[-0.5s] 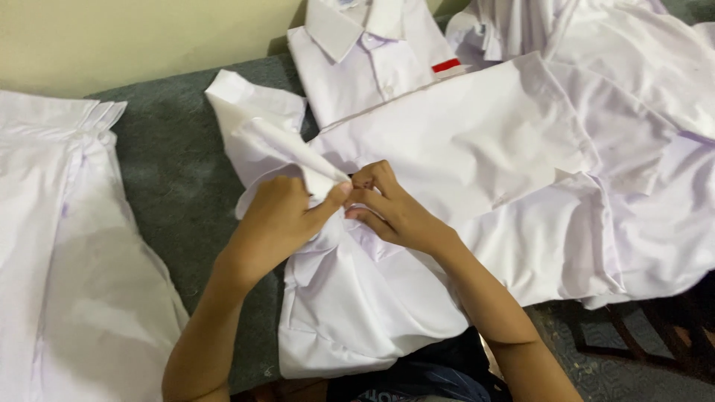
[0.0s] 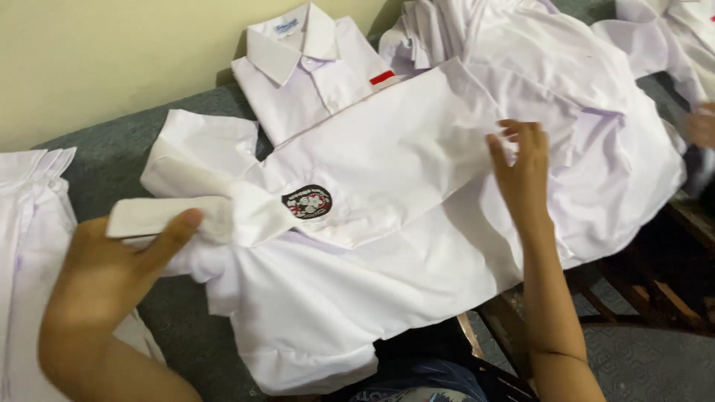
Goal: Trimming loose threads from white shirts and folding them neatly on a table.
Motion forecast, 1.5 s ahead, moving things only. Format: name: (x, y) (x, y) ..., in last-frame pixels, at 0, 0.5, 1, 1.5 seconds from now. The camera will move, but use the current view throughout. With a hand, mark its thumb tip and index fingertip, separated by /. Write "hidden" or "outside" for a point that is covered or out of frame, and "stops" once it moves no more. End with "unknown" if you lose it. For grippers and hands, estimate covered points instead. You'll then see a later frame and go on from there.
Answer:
white short-sleeved shirt with crest badge: (346, 223) (354, 239) (343, 240) (342, 239)
left hand: (196, 221)/(186, 226) (162, 272)/(162, 288) (136, 296)/(139, 312) (136, 297)/(143, 311)
right hand: (489, 140)/(494, 127) (513, 136)/(522, 156) (495, 141)/(488, 158) (456, 174)/(460, 172)

